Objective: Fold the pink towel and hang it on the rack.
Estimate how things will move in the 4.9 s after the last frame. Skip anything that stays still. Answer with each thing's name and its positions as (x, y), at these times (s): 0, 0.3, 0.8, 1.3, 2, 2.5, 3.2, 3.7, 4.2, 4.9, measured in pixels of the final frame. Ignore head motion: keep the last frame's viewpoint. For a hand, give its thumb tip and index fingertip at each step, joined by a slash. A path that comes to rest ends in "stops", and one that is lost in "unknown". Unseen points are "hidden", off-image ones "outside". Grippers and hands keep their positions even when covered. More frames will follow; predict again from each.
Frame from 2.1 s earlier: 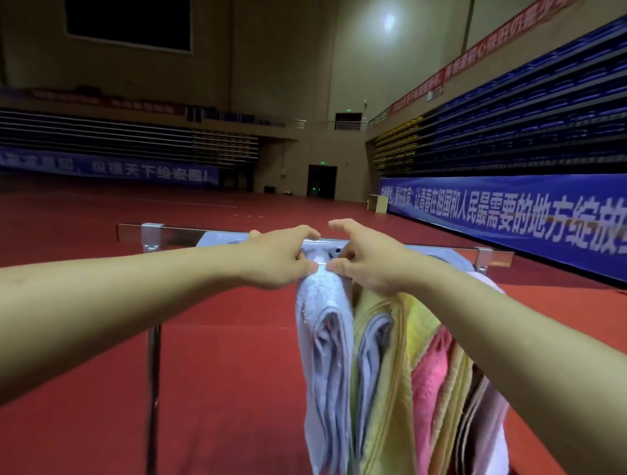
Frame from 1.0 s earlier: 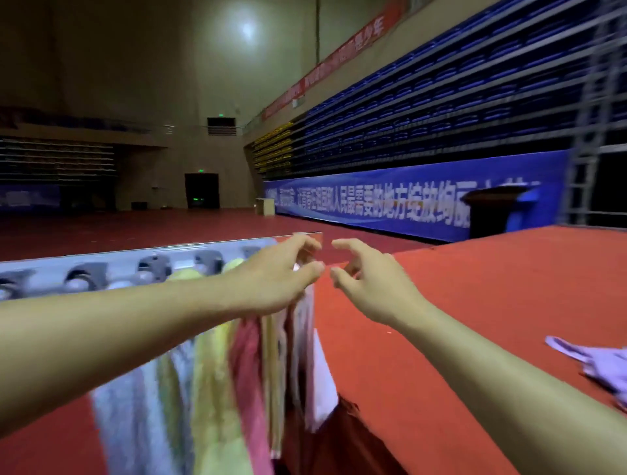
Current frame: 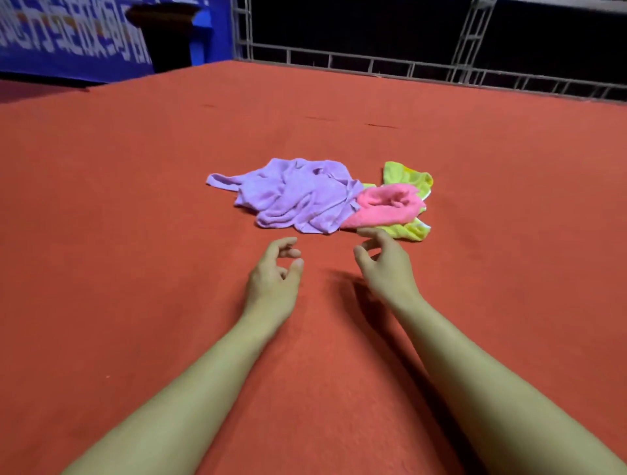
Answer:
pink towel: (388, 206) (388, 206) (386, 201) (379, 232) (354, 384) (306, 419) (310, 425) (310, 425) (310, 413) (197, 401)
left hand: (297, 262)/(296, 239) (295, 265)/(293, 243) (296, 264)/(293, 243) (313, 299)/(313, 256) (283, 432)/(311, 369) (245, 433)/(267, 387) (308, 255)/(300, 226) (276, 272)/(274, 246) (291, 328)/(300, 293) (40, 294)/(30, 252)
right hand: (358, 249)/(358, 233) (350, 241)/(348, 226) (379, 224)/(377, 196) (347, 277)/(355, 243) outside/(339, 438) (345, 408)/(330, 381) (322, 250)/(345, 216) (297, 251)/(319, 213) (308, 346)/(320, 299) (176, 375)/(186, 290)

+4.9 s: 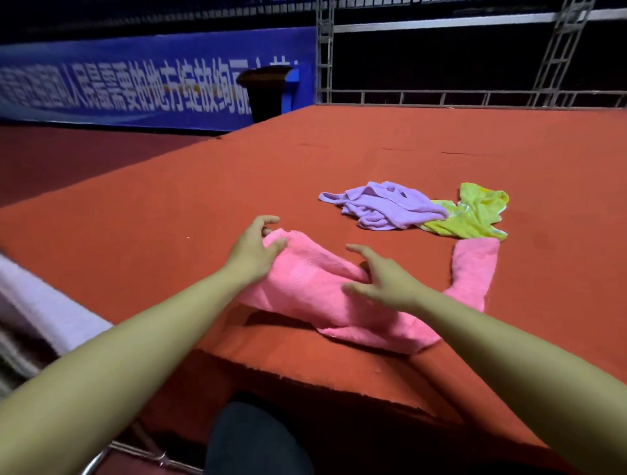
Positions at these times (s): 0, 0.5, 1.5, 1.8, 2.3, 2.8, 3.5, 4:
pink towel: (353, 304) (363, 315) (361, 289) (355, 295) (336, 293) (352, 304) (355, 302) (403, 314)
left hand: (282, 239)/(277, 220) (275, 266)/(278, 249) (227, 291)/(251, 273) (296, 274)/(310, 262) (427, 289)/(419, 271) (450, 335)/(475, 320) (475, 296)/(487, 276) (470, 298)/(447, 276)
right hand: (345, 286)/(346, 244) (372, 299)/(365, 271) (342, 327)/(328, 286) (368, 299)/(358, 273) (465, 269)/(446, 245) (549, 342)/(529, 316) (540, 271)/(540, 267) (611, 308)/(604, 276)

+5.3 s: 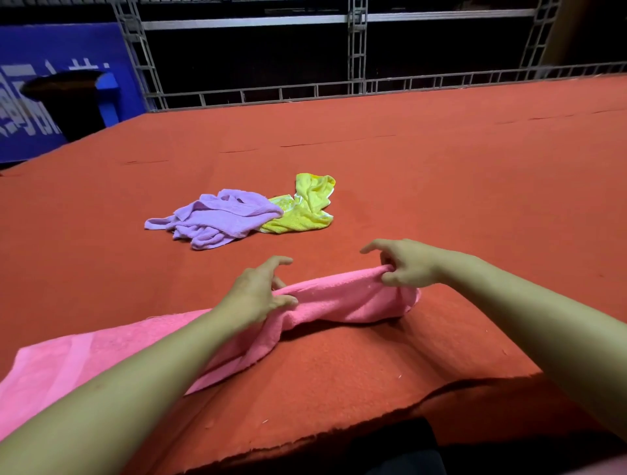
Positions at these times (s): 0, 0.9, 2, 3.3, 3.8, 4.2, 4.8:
pink towel: (245, 333) (221, 354) (246, 347) (250, 351) (310, 339) (327, 336) (327, 333)
left hand: (297, 304)/(295, 262) (313, 378)/(318, 350) (233, 371)/(235, 350) (273, 295)/(273, 275) (405, 275)/(405, 246) (412, 268)/(410, 241) (386, 265)/(382, 244)
right hand: (385, 277)/(362, 252) (405, 315)/(381, 284) (228, 304)/(221, 304) (365, 275)/(362, 256) (397, 267)/(394, 239) (433, 253)/(428, 227) (429, 251)/(436, 232)

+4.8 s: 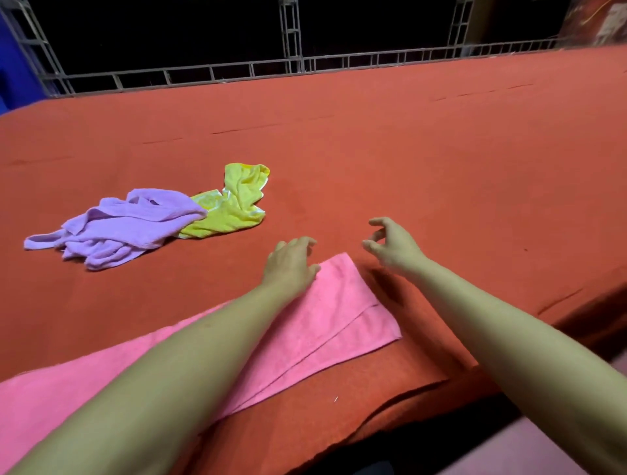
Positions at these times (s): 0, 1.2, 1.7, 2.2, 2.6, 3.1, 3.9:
pink towel: (260, 353) (215, 354) (232, 339) (283, 349) (291, 340) (312, 345) (198, 377)
left hand: (319, 266)/(313, 243) (381, 333)/(386, 303) (348, 276)/(349, 263) (362, 267)/(363, 253) (366, 246)/(369, 231) (384, 255)/(380, 242) (170, 371)/(169, 354)
right hand: (363, 245)/(369, 224) (381, 313)/(384, 288) (381, 328)/(389, 291) (387, 330)/(391, 290) (396, 318)/(402, 289) (416, 311)/(431, 273) (223, 381)/(214, 351)

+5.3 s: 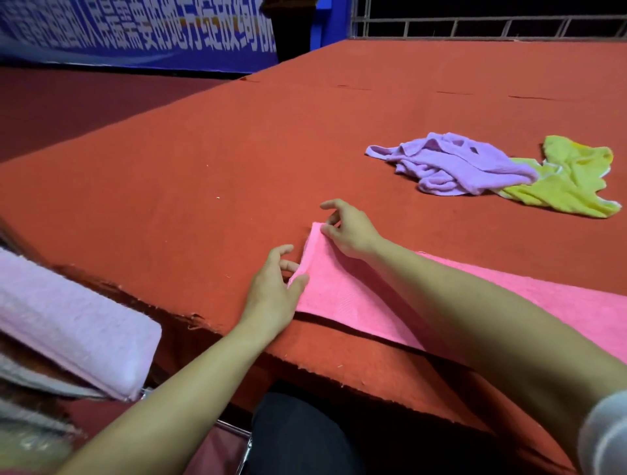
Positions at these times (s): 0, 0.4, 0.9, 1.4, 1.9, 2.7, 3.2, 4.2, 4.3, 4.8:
pink towel: (441, 304) (443, 304) (441, 300) (441, 308) (492, 316) (495, 322) (479, 323) (519, 330) (510, 324) (571, 335)
left hand: (304, 274)/(291, 244) (294, 277)/(276, 255) (297, 292)/(275, 263) (295, 279)/(282, 263) (304, 291)/(284, 264) (289, 280)/(284, 267) (324, 245)/(328, 235) (499, 280)/(500, 271) (499, 282)/(498, 271) (509, 375)/(514, 339)
right hand: (325, 226)/(322, 207) (318, 237)/(313, 217) (313, 239)/(309, 217) (321, 230)/(319, 213) (339, 318)/(334, 285) (350, 318)/(342, 285) (443, 266)/(441, 249) outside outside (578, 399)/(563, 365)

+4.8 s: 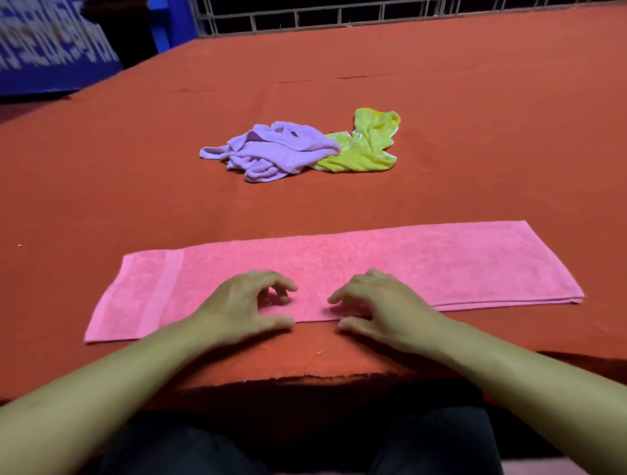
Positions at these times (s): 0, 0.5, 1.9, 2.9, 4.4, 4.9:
pink towel: (333, 274) (322, 275) (323, 278) (374, 280) (312, 290) (275, 288)
left hand: (292, 324)/(294, 293) (281, 289)/(288, 276) (299, 221)/(305, 216) (411, 253)/(422, 229) (150, 277)/(160, 260) (140, 258)/(141, 239)
right hand: (337, 322)/(329, 300) (345, 282)/(331, 267) (414, 216)/(404, 207) (559, 239)/(546, 207) (263, 262)/(252, 239) (200, 274)/(196, 243)

